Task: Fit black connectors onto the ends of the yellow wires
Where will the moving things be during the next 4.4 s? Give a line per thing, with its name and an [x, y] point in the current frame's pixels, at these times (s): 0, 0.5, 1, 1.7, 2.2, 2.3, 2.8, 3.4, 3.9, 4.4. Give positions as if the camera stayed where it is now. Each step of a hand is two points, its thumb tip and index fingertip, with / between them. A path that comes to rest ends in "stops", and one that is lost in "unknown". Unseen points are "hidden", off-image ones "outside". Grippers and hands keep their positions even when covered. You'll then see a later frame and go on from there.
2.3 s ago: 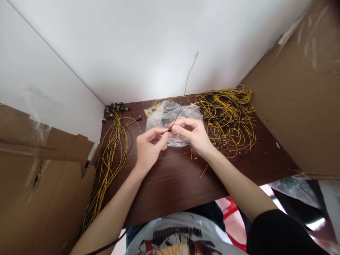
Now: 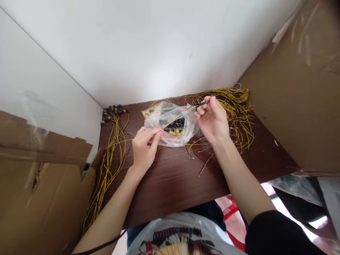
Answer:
yellow and black wire: [180, 117] [172, 115] [161, 130] [153, 136] [140, 134] [143, 134] [143, 134] [140, 126] [153, 122] [140, 133]
black connector: [201, 104] [201, 106] [185, 115] [182, 119] [172, 123] [176, 119] [179, 119] [184, 112] [207, 96] [179, 115]
left hand: [161, 134]/[164, 132] [144, 128]/[146, 124] [125, 125]/[130, 120] [126, 141]/[130, 129] [106, 162]/[109, 148] [105, 163]/[109, 150] [99, 166]/[99, 151] [102, 167]/[105, 155] [99, 167]/[106, 155] [134, 188]/[140, 180]
right hand: [211, 95]/[204, 100] [212, 97]/[208, 102] [192, 108]/[190, 112] [189, 110]/[186, 117] [179, 118]/[174, 119] [184, 115]/[179, 117] [188, 113]/[182, 116] [196, 108]/[189, 109] [219, 96]/[218, 95] [190, 113]/[184, 111]

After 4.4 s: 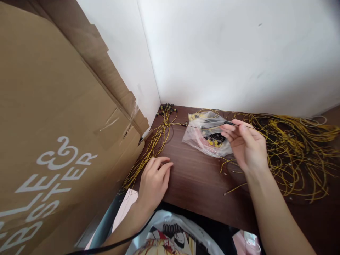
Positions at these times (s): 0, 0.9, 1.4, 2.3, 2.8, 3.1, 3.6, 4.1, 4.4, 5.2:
yellow and black wire: [189, 127] [198, 126] [196, 113] [206, 90] [203, 87] [171, 130] [172, 137] [176, 138] [176, 139] [210, 124]
black connector: [229, 123] [263, 120] [260, 86] [280, 26] [190, 99] [154, 130] hidden hidden hidden [184, 108]
left hand: [168, 166]/[173, 163] [150, 145]/[152, 134] [152, 148]/[156, 145] [149, 152]/[155, 149] [150, 153]/[155, 149] [145, 152]/[154, 145] [135, 145]/[146, 139] [153, 143]/[160, 141] stops
right hand: [243, 125]/[237, 121] [279, 120]/[272, 119] [277, 89]/[268, 87] [303, 32]/[307, 23] [192, 88]/[186, 96] [156, 133]/[150, 134] [157, 134]/[156, 137] [157, 134]/[157, 136] [158, 132]/[158, 133] [183, 105]/[182, 109]

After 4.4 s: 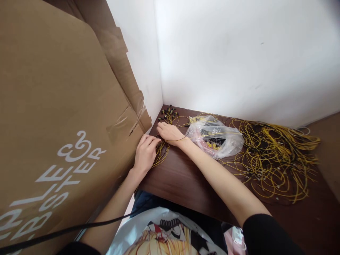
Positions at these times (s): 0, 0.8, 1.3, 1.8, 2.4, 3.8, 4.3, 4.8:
yellow and black wire: [178, 140] [212, 128] [231, 162] [222, 128] [218, 177] [205, 164] [206, 160] [199, 157]
black connector: hidden [189, 110] [209, 135] [293, 137] [286, 146] [213, 144] [212, 144] [218, 143]
left hand: [156, 143]/[163, 140] [157, 143]/[163, 141] [197, 126]/[200, 123] [177, 109]/[186, 117] [181, 114]/[184, 118] [216, 147]/[214, 150] [217, 145]/[212, 150] [164, 131]/[165, 132]
right hand: [160, 131]/[159, 132] [188, 108]/[187, 112] [201, 132]/[197, 133] [327, 125]/[294, 133] [302, 134]/[292, 146] [270, 127]/[267, 126] [243, 133]/[233, 125] [238, 131]/[232, 133]

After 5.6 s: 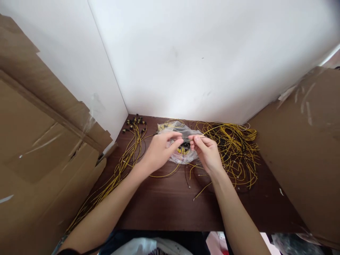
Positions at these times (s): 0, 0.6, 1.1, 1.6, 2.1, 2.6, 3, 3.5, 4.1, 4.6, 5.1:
yellow and black wire: [175, 168] [178, 171] [179, 163] [192, 140] [188, 139] [195, 141] [197, 135] [200, 131] [212, 131] [211, 131] [200, 136]
black connector: [184, 142] [186, 147] [186, 151] [182, 147] [181, 145] [183, 151] [181, 148] [181, 146] [181, 149] [180, 149] [179, 146]
left hand: [181, 140]/[182, 138] [186, 149]/[187, 154] [188, 151]/[188, 159] [184, 147]/[186, 154] [184, 146]/[184, 155] [186, 148]/[186, 159] [182, 145]/[184, 153] [184, 145]/[183, 154] [184, 146]/[185, 155] [183, 146]/[184, 154] [183, 145]/[180, 155]
right hand: [194, 137]/[190, 139] [194, 137]/[190, 139] [209, 133]/[205, 135] [219, 130]/[213, 128] [184, 144]/[183, 147] [203, 135]/[203, 141] [195, 138]/[193, 137] [186, 142]/[184, 144] [199, 135]/[198, 135] [201, 134]/[199, 134] [181, 144]/[181, 147]

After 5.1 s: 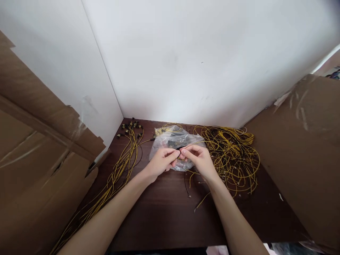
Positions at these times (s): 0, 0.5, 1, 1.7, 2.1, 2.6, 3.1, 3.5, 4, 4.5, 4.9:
yellow and black wire: [201, 142] [201, 143] [198, 144] [196, 145] [195, 148] [196, 148] [196, 148] [192, 147] [188, 145] [187, 148] [185, 150]
black connector: [179, 152] [181, 152] [181, 151] [177, 148] [178, 150] [177, 148] [176, 148] [173, 145] [172, 143] [178, 147] [178, 149]
left hand: [183, 152]/[180, 162] [183, 151]/[183, 159] [183, 152]/[183, 161] [182, 153]/[181, 144] [183, 154]/[182, 149] [181, 151]/[180, 146] [180, 152]/[180, 147] [177, 148]/[176, 143] [175, 146]/[174, 141] [179, 150]/[178, 145] [179, 150]/[177, 150]
right hand: [182, 151]/[181, 153] [190, 145]/[189, 146] [186, 149]/[185, 150] [188, 146]/[187, 146] [183, 150]/[182, 149] [184, 148]/[185, 149] [184, 148]/[186, 148] [182, 150]/[181, 149] [197, 147]/[194, 147] [181, 151]/[180, 153] [181, 152]/[181, 156]

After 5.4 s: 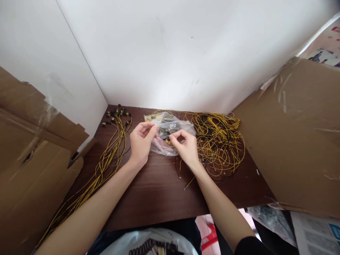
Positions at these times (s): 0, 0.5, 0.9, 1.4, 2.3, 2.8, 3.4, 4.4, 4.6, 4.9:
yellow and black wire: [165, 132] [164, 131] [164, 132] [163, 131] [158, 128] [161, 128] [159, 132] [155, 137] [155, 137] [154, 133]
left hand: [158, 127]/[154, 127] [160, 129]/[160, 130] [161, 130]/[161, 131] [156, 126]/[157, 129] [165, 135]/[164, 128] [167, 136]/[165, 130] [167, 137]/[164, 132] [165, 136]/[164, 133] [166, 136]/[164, 132] [166, 136]/[162, 131]
right hand: [172, 136]/[171, 139] [170, 136]/[170, 139] [169, 137]/[169, 140] [170, 138]/[170, 139] [171, 136]/[172, 135] [169, 138]/[169, 140] [170, 136]/[169, 140] [170, 143]/[170, 145] [169, 144]/[169, 145] [171, 141]/[171, 144]

